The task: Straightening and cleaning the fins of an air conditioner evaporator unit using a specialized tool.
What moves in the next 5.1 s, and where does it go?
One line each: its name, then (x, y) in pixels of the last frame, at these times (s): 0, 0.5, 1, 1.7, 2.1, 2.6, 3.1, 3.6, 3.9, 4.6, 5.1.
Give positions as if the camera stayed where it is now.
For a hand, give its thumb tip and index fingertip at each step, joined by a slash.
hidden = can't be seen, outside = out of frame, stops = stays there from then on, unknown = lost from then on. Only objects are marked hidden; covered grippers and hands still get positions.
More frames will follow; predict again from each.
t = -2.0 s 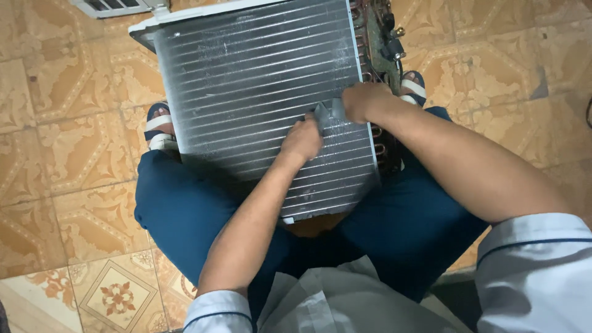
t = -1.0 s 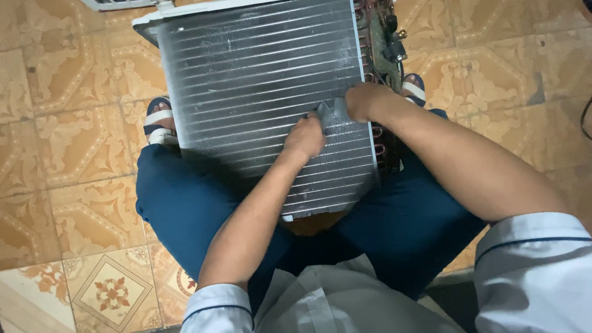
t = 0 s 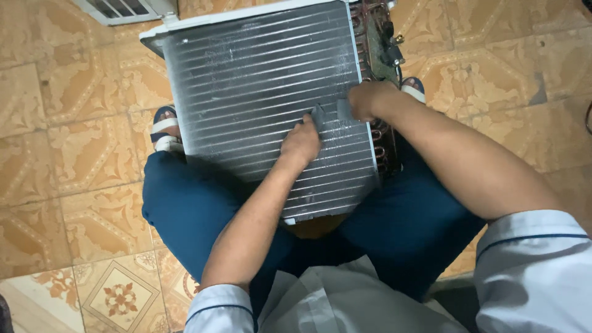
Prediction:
metal scraper with dark handle: (315, 115) (318, 114) (321, 115) (321, 116) (320, 114) (329, 121) (330, 122) (331, 126) stops
flat gray metal scraper: (345, 109) (347, 109) (346, 111) (348, 106) (345, 106) (349, 116) stops
left hand: (311, 136)/(305, 123) (310, 134)/(309, 125) (311, 135)/(312, 124) (310, 134)/(310, 123) (312, 136)/(309, 123) (323, 139)/(316, 127) (321, 141)/(319, 130) (321, 143)/(318, 132) (323, 145)/(319, 135) (323, 143)/(322, 137) (325, 143)/(323, 141)
right hand: (364, 113)/(368, 115) (366, 113)/(368, 117) (371, 113)/(371, 120) (370, 110)/(372, 116) (373, 115)/(369, 113) (376, 119)/(376, 126) (369, 118)/(371, 125) (372, 119)/(372, 125) (369, 120)/(368, 125) (367, 123)/(368, 132) (366, 124)/(367, 130)

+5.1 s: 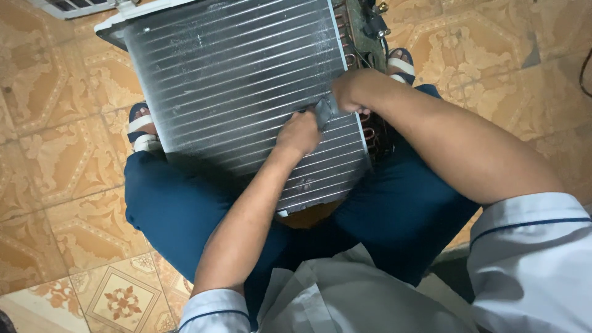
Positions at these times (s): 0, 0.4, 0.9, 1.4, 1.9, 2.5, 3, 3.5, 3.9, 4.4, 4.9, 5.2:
left hand: (313, 129)/(310, 127) (312, 127)/(310, 128) (316, 132)/(314, 130) (307, 129)/(310, 126) (310, 131)/(311, 130) (312, 135)/(312, 138) (316, 136)/(315, 143) (318, 138)/(321, 136) (315, 139)/(316, 147) (316, 138)/(317, 144) stops

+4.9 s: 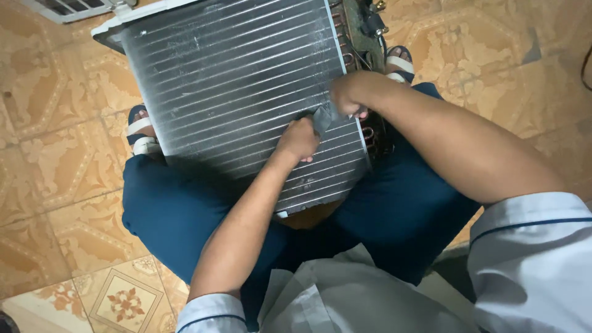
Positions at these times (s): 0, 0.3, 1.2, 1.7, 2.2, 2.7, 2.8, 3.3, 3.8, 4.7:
metal scraper with dark handle: (319, 120) (319, 120) (320, 120) (319, 118) (316, 117) (303, 95) (303, 96) (304, 97) (304, 97) (311, 100)
flat gray metal scraper: (333, 110) (332, 109) (333, 110) (332, 110) (331, 105) (330, 82) (329, 84) (332, 86) (333, 84) (326, 92)
left hand: (314, 138)/(316, 145) (314, 138)/(315, 141) (314, 138)/(315, 143) (311, 139)/(313, 141) (310, 135)/(311, 138) (294, 126)/(293, 104) (295, 128)/(293, 105) (293, 130)/(293, 105) (296, 127)/(295, 103) (300, 127)/(302, 110)
right hand: (353, 110)/(357, 116) (353, 111)/(357, 118) (353, 109)/(355, 117) (351, 110)/(357, 118) (353, 106)/(357, 115) (353, 87)/(334, 69) (355, 88)/(334, 69) (357, 99)/(356, 95) (358, 92)/(362, 100) (355, 96)/(355, 103)

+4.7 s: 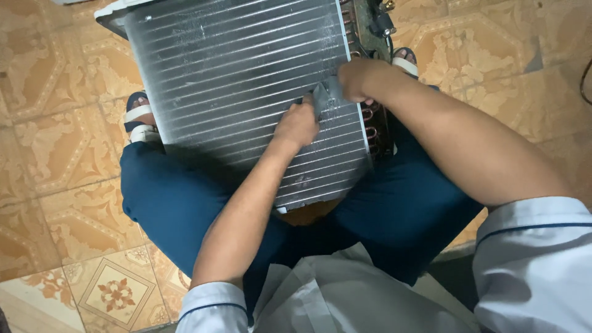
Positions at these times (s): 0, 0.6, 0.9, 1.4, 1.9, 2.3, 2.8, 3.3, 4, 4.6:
left hand: (306, 122)/(309, 104) (309, 122)/(310, 104) (310, 123)/(309, 103) (315, 120)/(311, 114) (319, 124)/(312, 124) (318, 120)/(311, 118) (316, 119)/(311, 115) (317, 119)/(310, 116) (316, 121)/(311, 117) (317, 119)/(312, 113)

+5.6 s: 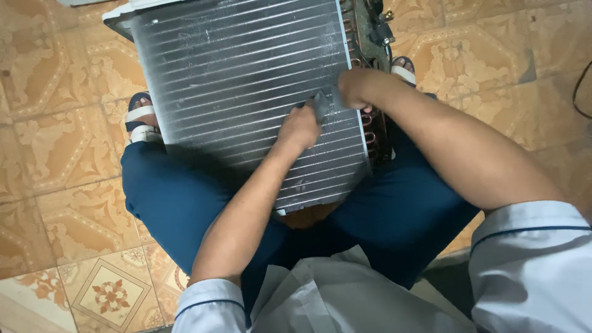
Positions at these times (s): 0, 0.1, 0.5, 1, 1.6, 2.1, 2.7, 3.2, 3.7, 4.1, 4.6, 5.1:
left hand: (314, 125)/(312, 117) (315, 125)/(313, 114) (316, 127)/(314, 120) (316, 126)/(313, 118) (317, 126)/(313, 123) (319, 126)/(312, 116) (317, 128)/(311, 114) (316, 128)/(311, 113) (313, 126)/(311, 120) (315, 127)/(309, 112) (310, 130)/(303, 105) (293, 126)/(294, 101)
right hand: (358, 100)/(361, 104) (356, 99)/(360, 107) (357, 103)/(360, 112) (357, 105)/(359, 114) (355, 107)/(358, 115) (355, 106)/(358, 117) (356, 105)/(356, 112) (355, 104)/(357, 112) (355, 103)/(358, 110) (356, 104)/(356, 109) (366, 104)/(363, 102) (361, 94)/(356, 94)

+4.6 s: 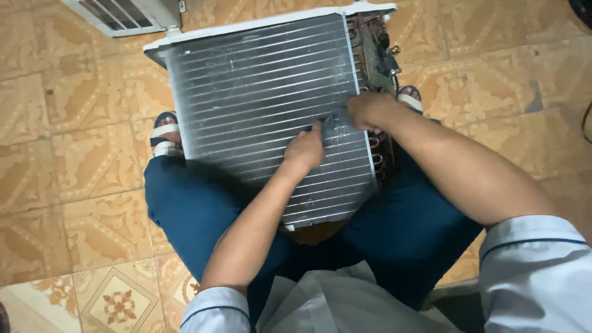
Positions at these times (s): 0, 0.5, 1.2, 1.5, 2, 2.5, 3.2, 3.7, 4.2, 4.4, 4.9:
metal scraper with dark handle: (327, 123) (320, 126) (315, 129) (319, 131) (325, 124) stops
flat gray metal scraper: (343, 115) (343, 117) (351, 117) (353, 123) (350, 122) (349, 122) (345, 121) (344, 124) (340, 121) stops
left hand: (321, 152)/(315, 128) (305, 147)/(307, 125) (300, 153)/(302, 136) (304, 151)/(307, 136) (309, 144)/(314, 129) (316, 153)/(315, 134) (311, 145)/(314, 130) (311, 146)/(314, 135) (314, 146)/(314, 136) stops
right hand: (375, 129)/(371, 128) (370, 120)/(365, 120) (373, 126)/(373, 123) (374, 125)/(376, 124) (375, 127)/(378, 133) (371, 127)/(373, 133) (363, 127)/(370, 134) (365, 129)/(369, 135) (359, 129)/(369, 139) (362, 130)/(369, 139) (355, 129)/(362, 134)

